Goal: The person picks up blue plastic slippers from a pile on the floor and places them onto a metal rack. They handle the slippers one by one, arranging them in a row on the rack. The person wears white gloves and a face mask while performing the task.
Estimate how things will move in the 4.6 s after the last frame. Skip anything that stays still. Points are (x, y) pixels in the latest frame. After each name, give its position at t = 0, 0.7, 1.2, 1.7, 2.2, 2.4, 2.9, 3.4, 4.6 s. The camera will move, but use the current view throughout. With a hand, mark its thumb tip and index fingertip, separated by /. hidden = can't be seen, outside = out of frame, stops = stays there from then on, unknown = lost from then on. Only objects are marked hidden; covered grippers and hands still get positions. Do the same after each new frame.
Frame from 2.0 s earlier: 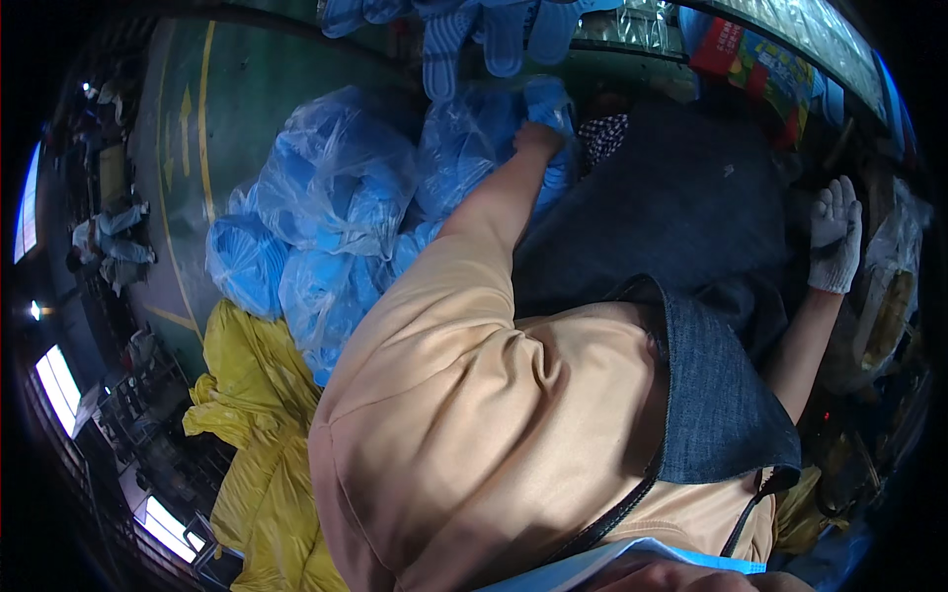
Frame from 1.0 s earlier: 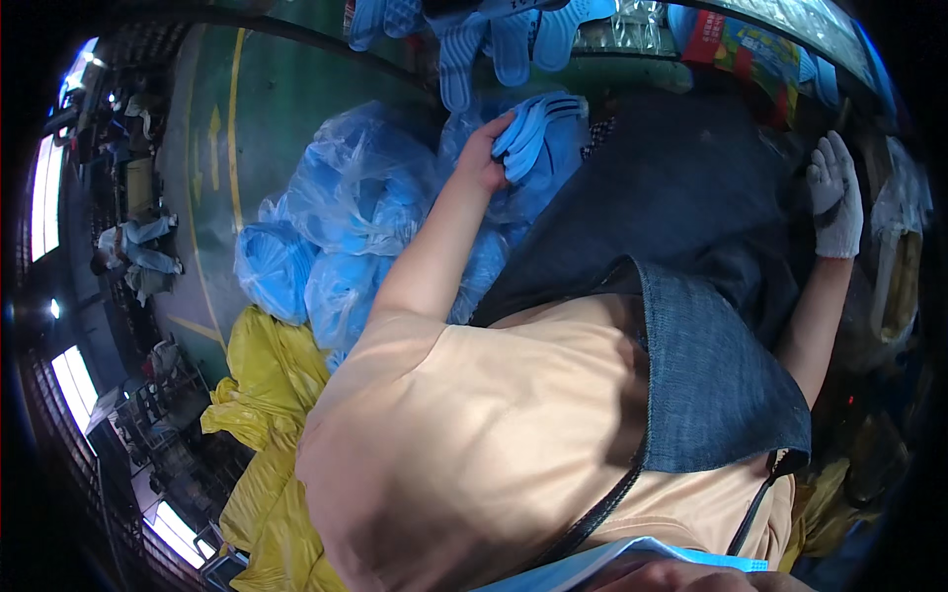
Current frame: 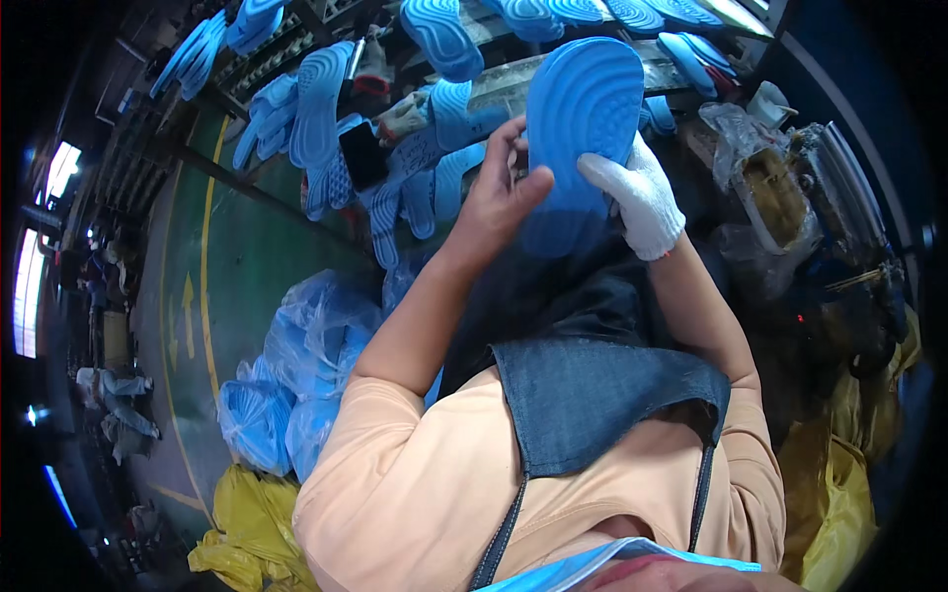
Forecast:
stack of blue insoles: (581, 141) (621, 175) (578, 115) (575, 102) stops
left hand: (559, 169)/(538, 123) (588, 132)/(629, 135) (554, 76)/(566, 80) (529, 85)/(525, 90) (454, 309)/(456, 309) (458, 320)/(454, 320) (472, 312)/(473, 325) (451, 301)/(459, 308) (466, 309)/(465, 319)
right hand: (590, 155)/(585, 115) (616, 165)/(661, 107) (666, 159)/(668, 145) (682, 161)/(676, 157) (679, 164)/(672, 160) (668, 166)/(665, 162) (654, 170)/(651, 165) (655, 173)/(650, 169) (649, 177)/(645, 174)

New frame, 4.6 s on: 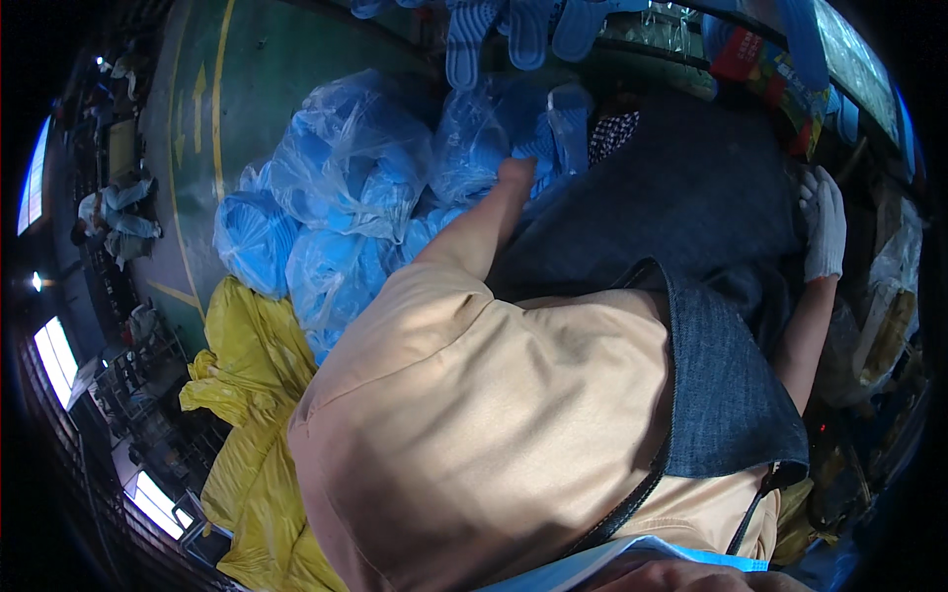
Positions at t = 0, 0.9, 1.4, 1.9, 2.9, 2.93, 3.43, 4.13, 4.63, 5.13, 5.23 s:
stack of blue insoles: hidden (522, 144) (517, 126) (683, 64) (867, 184) (865, 180) (822, 168) (869, 171) (863, 155) (867, 148) (870, 129)
left hand: (535, 159)/(528, 166) (532, 159)/(511, 160) (514, 122)/(506, 117) (769, 84)/(738, 10) (876, 181)/(874, 162) (876, 175)/(874, 158) (853, 158)/(847, 147) (875, 125)/(869, 118) (873, 104)/(878, 113) unknown
right hand: (824, 184)/(816, 170) (818, 183)/(811, 167) (822, 182)/(816, 164) (825, 210)/(881, 116) (892, 206)/(883, 186) (891, 204)/(882, 185) (836, 217)/(855, 176) (877, 190)/(884, 169) (869, 169)/(877, 155) (890, 147)/(893, 137) unknown

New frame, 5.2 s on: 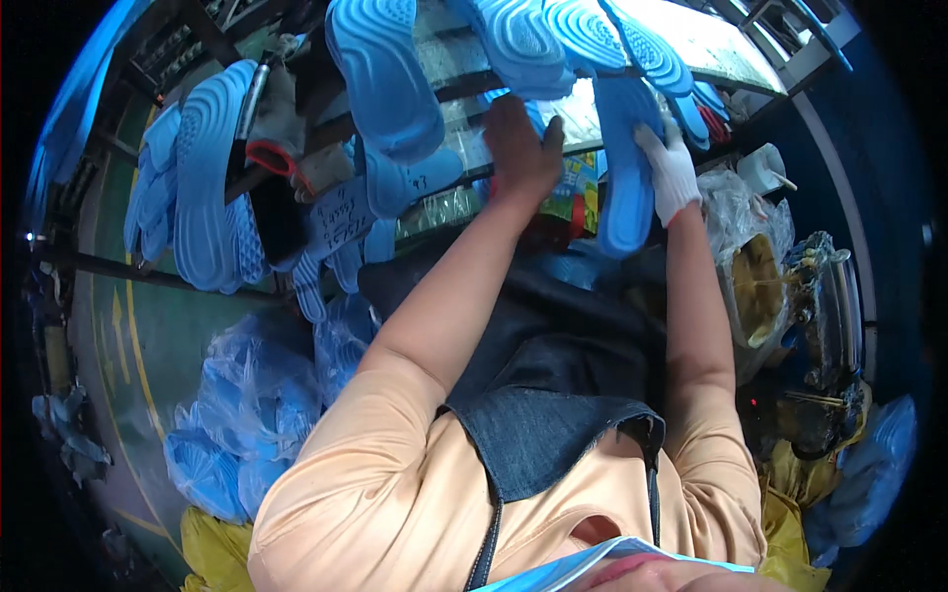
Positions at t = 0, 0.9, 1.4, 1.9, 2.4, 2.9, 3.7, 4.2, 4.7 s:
stack of blue insoles: (628, 163) (603, 114) stops
blue insole: hidden (622, 162) (795, 409) (809, 330) (859, 281) outside outside outside hidden
blue insole: hidden hidden hidden hidden hidden hidden hidden (638, 133) (780, 373)
left hand: (557, 124)/(524, 95) (585, 191)/(595, 125) (777, 424)/(812, 374) (729, 261)/(723, 242) (638, 161)/(605, 116) (629, 162)/(606, 118) (616, 159)/(601, 118) (638, 141)/(647, 114) (768, 379)/(798, 345)
right hand: (637, 131)/(642, 119) (736, 269)/(740, 240) (888, 415)/(900, 379) (866, 302)/(860, 285) (873, 282)/(869, 272) unknown

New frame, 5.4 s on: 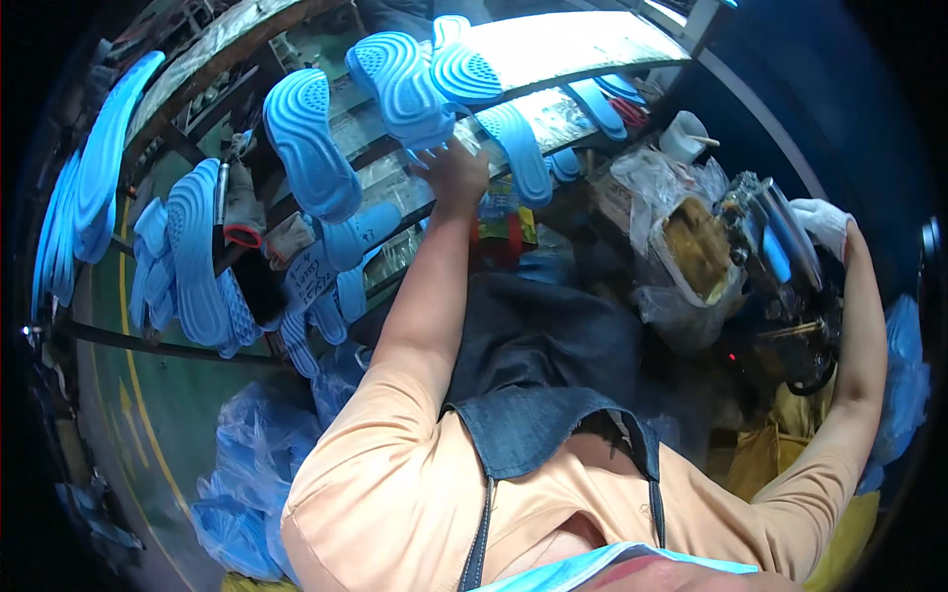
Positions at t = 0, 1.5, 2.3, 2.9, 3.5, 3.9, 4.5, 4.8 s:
blue insole: (779, 244) outside hidden hidden hidden hidden hidden outside
blue insole: hidden hidden (648, 242) (742, 267) (806, 203) outside outside outside
left hand: (482, 151)/(439, 133) (473, 169)/(460, 157) (619, 247)/(664, 193) (658, 222)/(648, 216) (535, 166)/(515, 136) stops
right hand: (786, 214)/(777, 215) outside (804, 111)/(802, 86) (812, 207)/(807, 200) (815, 196)/(812, 199) outside outside outside

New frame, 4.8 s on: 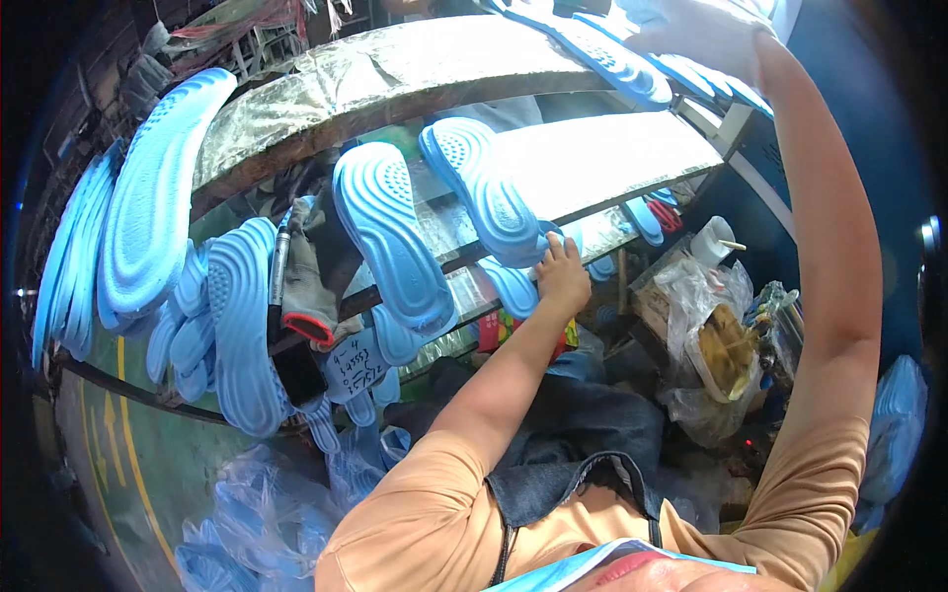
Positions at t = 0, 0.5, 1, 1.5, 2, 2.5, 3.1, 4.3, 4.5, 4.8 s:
blue insole: hidden (599, 238) (754, 416) (774, 352) (815, 294) (662, 47) (532, 37) (467, 37) stops
blue insole: hidden hidden hidden hidden hidden hidden hidden (773, 403) (770, 377) (783, 354)
left hand: (578, 271)/(563, 237) (593, 266)/(595, 232) (747, 426)/(773, 377) (621, 311)/(605, 283) (525, 268)/(498, 247) (506, 272)/(494, 263) (516, 269)/(503, 252) (759, 381)/(772, 393) (727, 364)/(726, 369) (623, 312)/(609, 281)
right hand: (649, 54)/(644, 37) (743, 110)/(727, 62) (845, 307)/(845, 269) (805, 311)/(796, 306) (829, 283)/(823, 282) (652, 8)/(626, 4) outside/(532, 3) (846, 314)/(841, 297) (826, 316)/(817, 304) (816, 326)/(808, 318)

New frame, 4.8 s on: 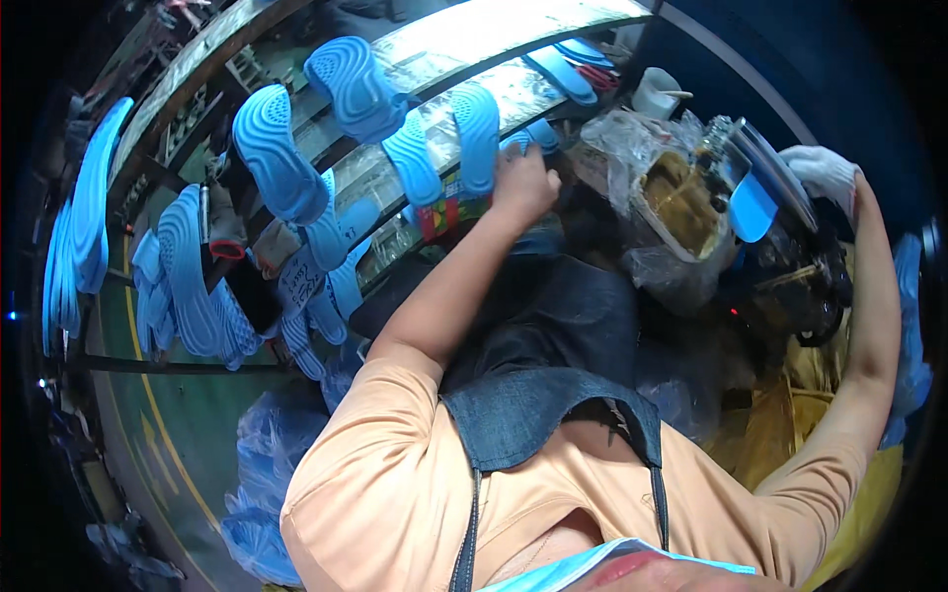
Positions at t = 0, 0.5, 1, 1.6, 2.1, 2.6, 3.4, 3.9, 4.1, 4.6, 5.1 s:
blue insole: (757, 198) (737, 36) outside outside outside outside outside outside outside outside hidden
blue insole: hidden hidden hidden hidden (527, 98) (730, 251) (785, 178) outside outside (606, 6) outside
left hand: (563, 171)/(543, 143) (516, 146)/(479, 114) (513, 144)/(489, 115) (513, 140)/(488, 120) (515, 116)/(520, 104) (718, 210)/(746, 241) (457, 151)/(424, 134) (447, 147)/(428, 128) (451, 141)/(434, 129) (453, 145)/(448, 138) (459, 144)/(448, 135)
right hand: (800, 173)/(791, 167) (762, 24)/(758, 24) outside outside outside (828, 140)/(829, 115) (794, 158)/(786, 151) outside outside (593, 4)/outside (590, 4)/outside

